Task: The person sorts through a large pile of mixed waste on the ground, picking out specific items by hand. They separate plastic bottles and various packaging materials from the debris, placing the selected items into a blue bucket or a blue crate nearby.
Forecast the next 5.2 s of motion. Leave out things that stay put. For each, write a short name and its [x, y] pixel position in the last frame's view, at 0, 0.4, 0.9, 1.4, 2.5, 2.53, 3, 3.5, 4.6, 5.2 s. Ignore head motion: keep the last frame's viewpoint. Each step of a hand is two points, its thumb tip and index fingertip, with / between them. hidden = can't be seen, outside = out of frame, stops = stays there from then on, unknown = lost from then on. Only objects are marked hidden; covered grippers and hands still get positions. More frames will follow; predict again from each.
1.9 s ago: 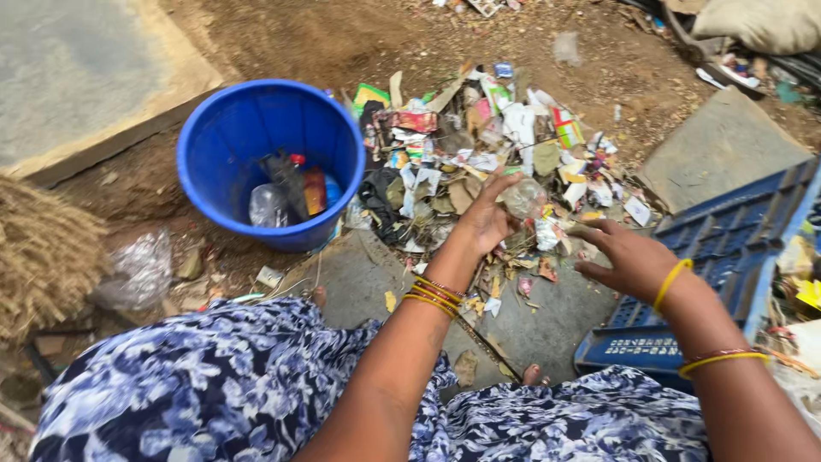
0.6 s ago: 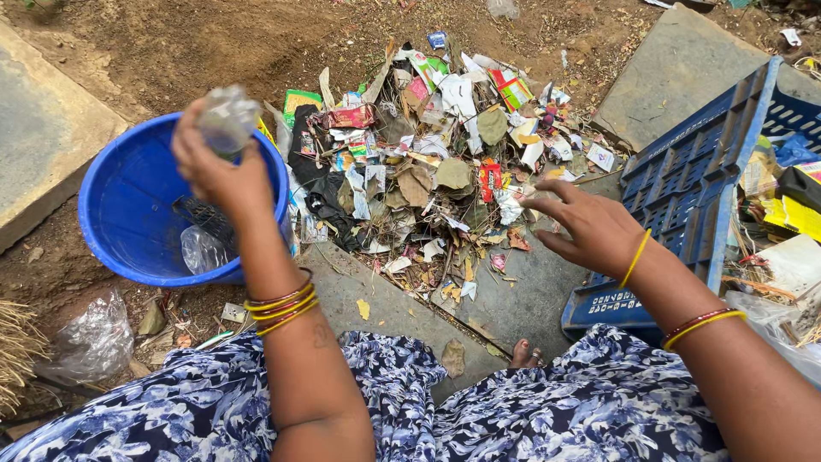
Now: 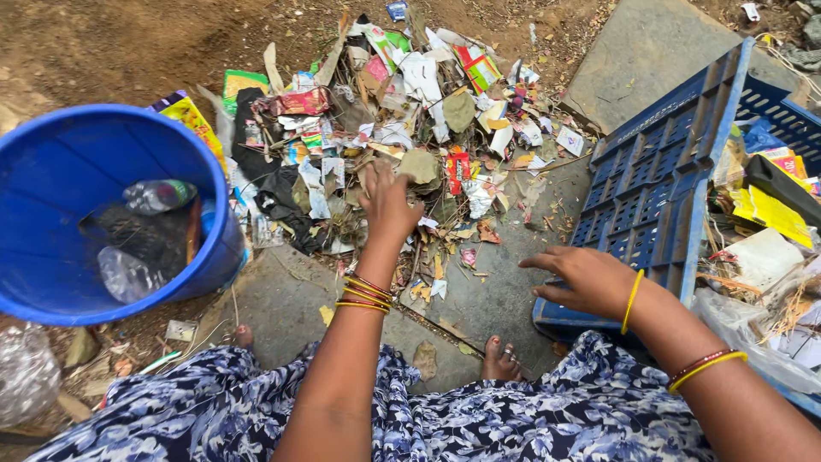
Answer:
pale olive dried leaf: [418, 166] [415, 170] [430, 180] [497, 212] [764, 205] stops
short thin straw: hidden hidden hidden hidden [503, 203] [508, 202] [537, 219] hidden hidden hidden
long cream paper strip: [386, 149] [386, 149] [386, 149] [386, 149] [386, 149] [386, 149] [386, 149] [386, 149] [454, 162] [491, 186]
left hand: [413, 206]/[407, 180] [411, 219]/[413, 203] [445, 194]/[442, 179] [464, 230]/[478, 216] [472, 194]/[456, 173] [471, 193]/[456, 172] [504, 202]/[485, 168] [444, 196]/[439, 183] [462, 187]/[468, 178] [508, 217]/[520, 204]
right hand: [538, 294]/[522, 264] [544, 303]/[529, 277] [530, 285]/[515, 246] [513, 219]/[509, 198] [526, 224]/[523, 216] [532, 222]/[531, 215] [544, 244]/[539, 224] unknown

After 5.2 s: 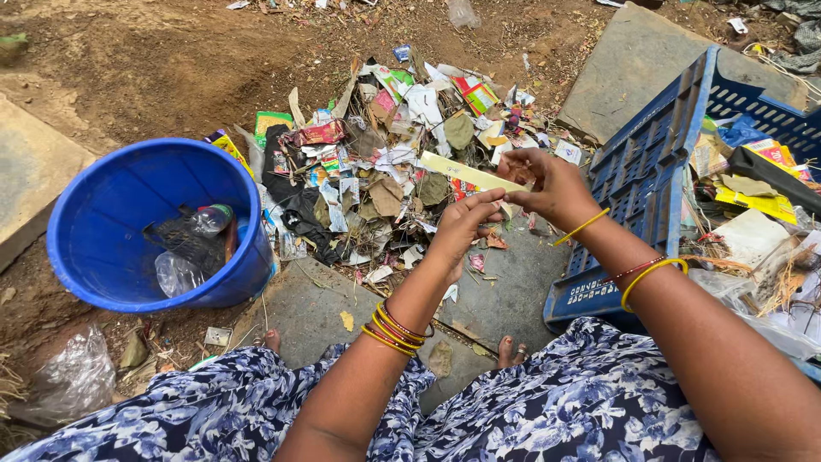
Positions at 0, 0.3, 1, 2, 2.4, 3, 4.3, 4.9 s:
long cream paper strip: [472, 176] [520, 135] [715, 180] stops
brown cardboard scrap: [385, 196] [385, 196] [385, 196] [385, 196] [388, 181] [456, 163] [768, 169] [768, 169]
ragged olive dried leaf: hidden hidden [397, 209] hidden hidden hidden [505, 187] [772, 101]
left hand: [494, 206]/[505, 194] [493, 204]/[497, 190] [381, 205]/[376, 200] [390, 210]/[382, 201] [401, 208]/[396, 203] [445, 188]/[457, 186] [489, 197]/[491, 179] [422, 188]/[409, 182]
right hand: [509, 196]/[512, 157] [569, 155]/[569, 129] [713, 140]/[730, 118] [558, 216]/[547, 198] [549, 219]/[540, 202] [481, 193]/[474, 178] [514, 188]/[515, 173] [768, 135]/[781, 128]

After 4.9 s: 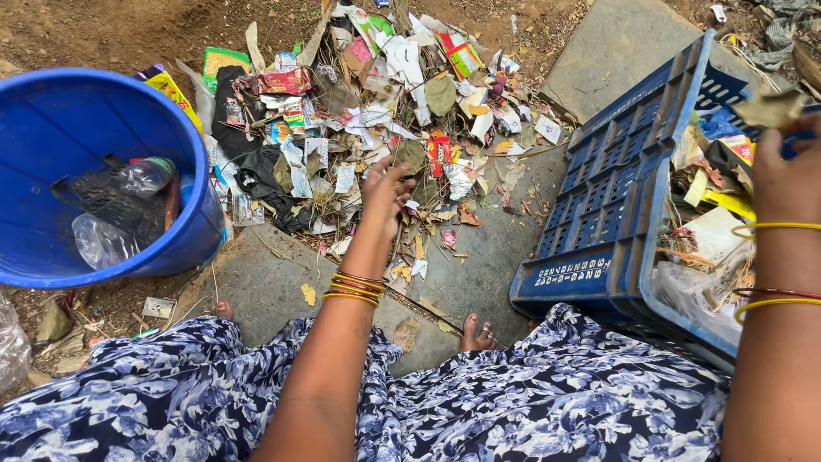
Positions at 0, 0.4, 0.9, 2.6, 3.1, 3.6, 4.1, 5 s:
small silver and red sachet: [344, 178] [344, 178] [344, 178] [344, 178] [344, 178] [350, 156] [485, 153] hidden
left hand: [407, 167]/[393, 158] [380, 168]/[375, 162] [417, 201]/[407, 183] [340, 151]/[333, 143] [355, 193]/[342, 184] [347, 173]/[344, 170] [457, 170]/[456, 155] [422, 191]/[415, 175]
right hand: [759, 143]/[772, 138] [733, 178]/[747, 167] [549, 228]/[542, 210] unknown

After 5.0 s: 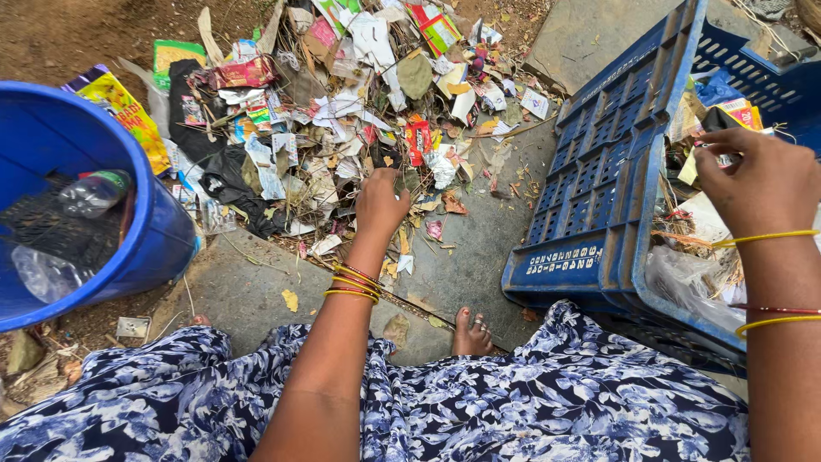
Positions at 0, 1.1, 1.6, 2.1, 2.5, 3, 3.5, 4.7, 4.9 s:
long curved twig: hidden [399, 168] [508, 186] hidden hidden hidden hidden hidden hidden
small black scrap: hidden hidden hidden [389, 183] [381, 165] [420, 138] [476, 155] [790, 185] [790, 185]
left hand: [404, 192]/[396, 175] [387, 170]/[395, 160] [467, 198]/[472, 185] [406, 193]/[395, 178] [405, 197]/[383, 177] [413, 160]/[416, 147] [448, 190]/[454, 164] [411, 151]/[415, 130] [391, 147]/[394, 127]
right hand: [705, 156]/[713, 147] [594, 170]/[596, 155] [568, 183]/[553, 168] [770, 163]/[781, 150] [723, 168]/[737, 150] [563, 161]/[566, 138] [486, 160]/[480, 140] outside [805, 163]/[794, 141]

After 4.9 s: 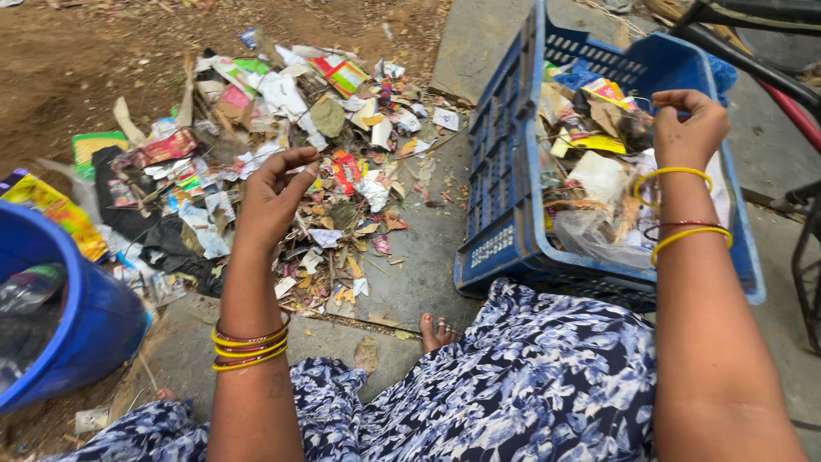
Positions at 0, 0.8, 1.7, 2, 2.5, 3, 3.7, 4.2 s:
pale blue and white wrapper: [203, 230] [215, 209] [338, 142] [403, 177] [459, 149] [609, 143] stops
left hand: [314, 173]/[314, 155] [246, 227]/[234, 226] [325, 177]/[328, 164] [397, 220]/[396, 191] [417, 214]/[418, 165] [294, 171]/[281, 149] [227, 241]/[208, 238] [260, 229]/[242, 223]
right hand: [674, 113]/[661, 97] [420, 269]/[402, 254] [410, 167]/[401, 134] [429, 183]/[404, 139] [491, 145]/[483, 135] [607, 103]/[606, 85] [430, 209]/[420, 197] [444, 214]/[438, 203]

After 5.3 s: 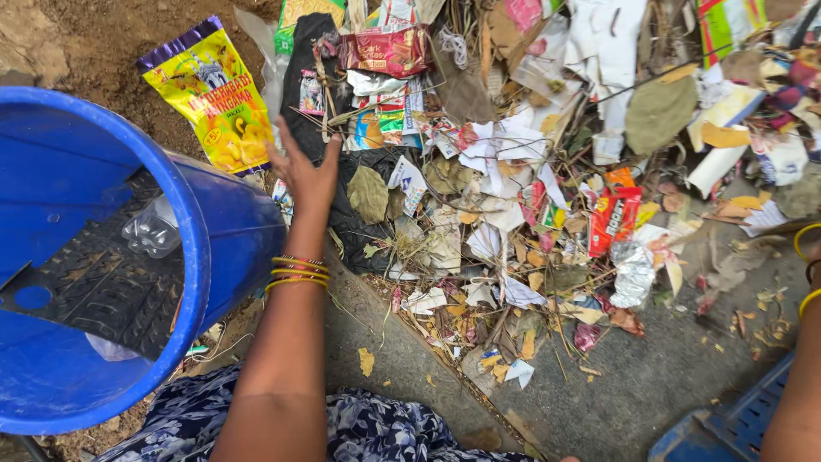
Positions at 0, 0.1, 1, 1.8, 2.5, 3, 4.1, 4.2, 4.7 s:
bunch of mixed wrappers, paper and leaves: [503, 148] [493, 150] [415, 207] [448, 367] stops
clear rectangular plastic container: hidden hidden hidden [473, 245] [488, 207] [615, 310] outside outside [107, 305]
left hand: [339, 141]/[275, 115] [348, 136]/[291, 115] [393, 204]/[399, 190] [371, 303]/[337, 257] [401, 360]/[396, 312] [447, 340]/[434, 276] outside outside [346, 303]/[337, 260]

